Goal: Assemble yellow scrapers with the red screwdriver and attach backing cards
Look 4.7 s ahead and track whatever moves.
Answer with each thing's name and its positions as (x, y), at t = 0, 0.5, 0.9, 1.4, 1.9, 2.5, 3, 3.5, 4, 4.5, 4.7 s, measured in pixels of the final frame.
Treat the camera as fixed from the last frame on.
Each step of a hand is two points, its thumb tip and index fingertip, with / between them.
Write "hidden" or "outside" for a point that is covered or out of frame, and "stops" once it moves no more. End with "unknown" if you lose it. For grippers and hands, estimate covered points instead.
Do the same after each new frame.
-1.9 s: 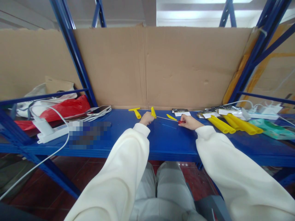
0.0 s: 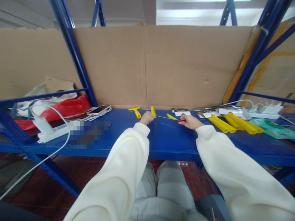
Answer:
yellow scraper with metal blade: (153, 114) (153, 113) (153, 113) (154, 119) (155, 119) (157, 119) (157, 119) (158, 119) (158, 119) (162, 118) (161, 117)
red-handled screwdriver: (179, 120) (179, 121) (179, 121) (180, 121) (180, 122) (184, 122) stops
left hand: (153, 118)/(153, 118) (153, 118)/(154, 118) (153, 119)/(153, 118) (153, 120)/(154, 116) (154, 121)/(156, 116) (154, 122)/(157, 114) (155, 122)/(158, 116) (156, 122)/(159, 116) (156, 121)/(161, 114) (161, 120)/(165, 115) (161, 120)/(165, 115)
right hand: (179, 122)/(181, 122) (179, 123)/(180, 121) (179, 122)/(180, 122) (179, 122)/(181, 123) (180, 123)/(181, 122) (185, 120)/(184, 121) (192, 116)/(188, 115) (187, 116)/(184, 116) (186, 117)/(185, 115) (170, 115)/(171, 117) (168, 117)/(169, 118)

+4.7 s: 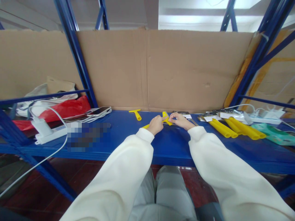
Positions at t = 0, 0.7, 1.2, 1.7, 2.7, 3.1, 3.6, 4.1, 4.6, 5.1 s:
left hand: (161, 123)/(166, 118) (162, 122)/(166, 115) (162, 122)/(166, 115) (162, 123)/(167, 114) (161, 121)/(159, 112) (161, 121)/(158, 113) (162, 121)/(159, 113) (163, 121)/(161, 113) (168, 123)/(167, 113) (169, 123)/(168, 114)
right hand: (169, 120)/(170, 122) (169, 120)/(169, 122) (168, 119)/(170, 117) (170, 118)/(170, 114) (191, 121)/(187, 119) (191, 122)/(187, 119) (191, 122)/(190, 122) unknown

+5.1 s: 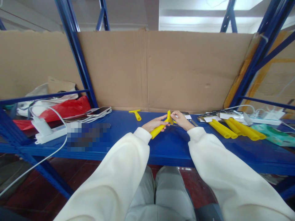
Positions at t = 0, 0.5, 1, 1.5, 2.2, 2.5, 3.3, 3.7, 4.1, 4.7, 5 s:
yellow scraper with metal blade: (163, 125) (163, 124) (163, 124) (164, 124) (158, 121) (155, 121) stops
red-handled screwdriver: hidden hidden hidden hidden (185, 127) (185, 126) (184, 118) stops
left hand: (169, 123)/(168, 114) (169, 123)/(169, 115) (169, 123)/(170, 114) (169, 122)/(170, 114) (161, 118)/(159, 111) (158, 118)/(155, 111) (158, 120)/(155, 112) stops
right hand: (170, 114)/(171, 117) (169, 114)/(172, 116) (169, 114)/(171, 119) (169, 113)/(168, 120) (178, 121)/(181, 124) (181, 129)/(185, 127) (182, 120)/(184, 119) stops

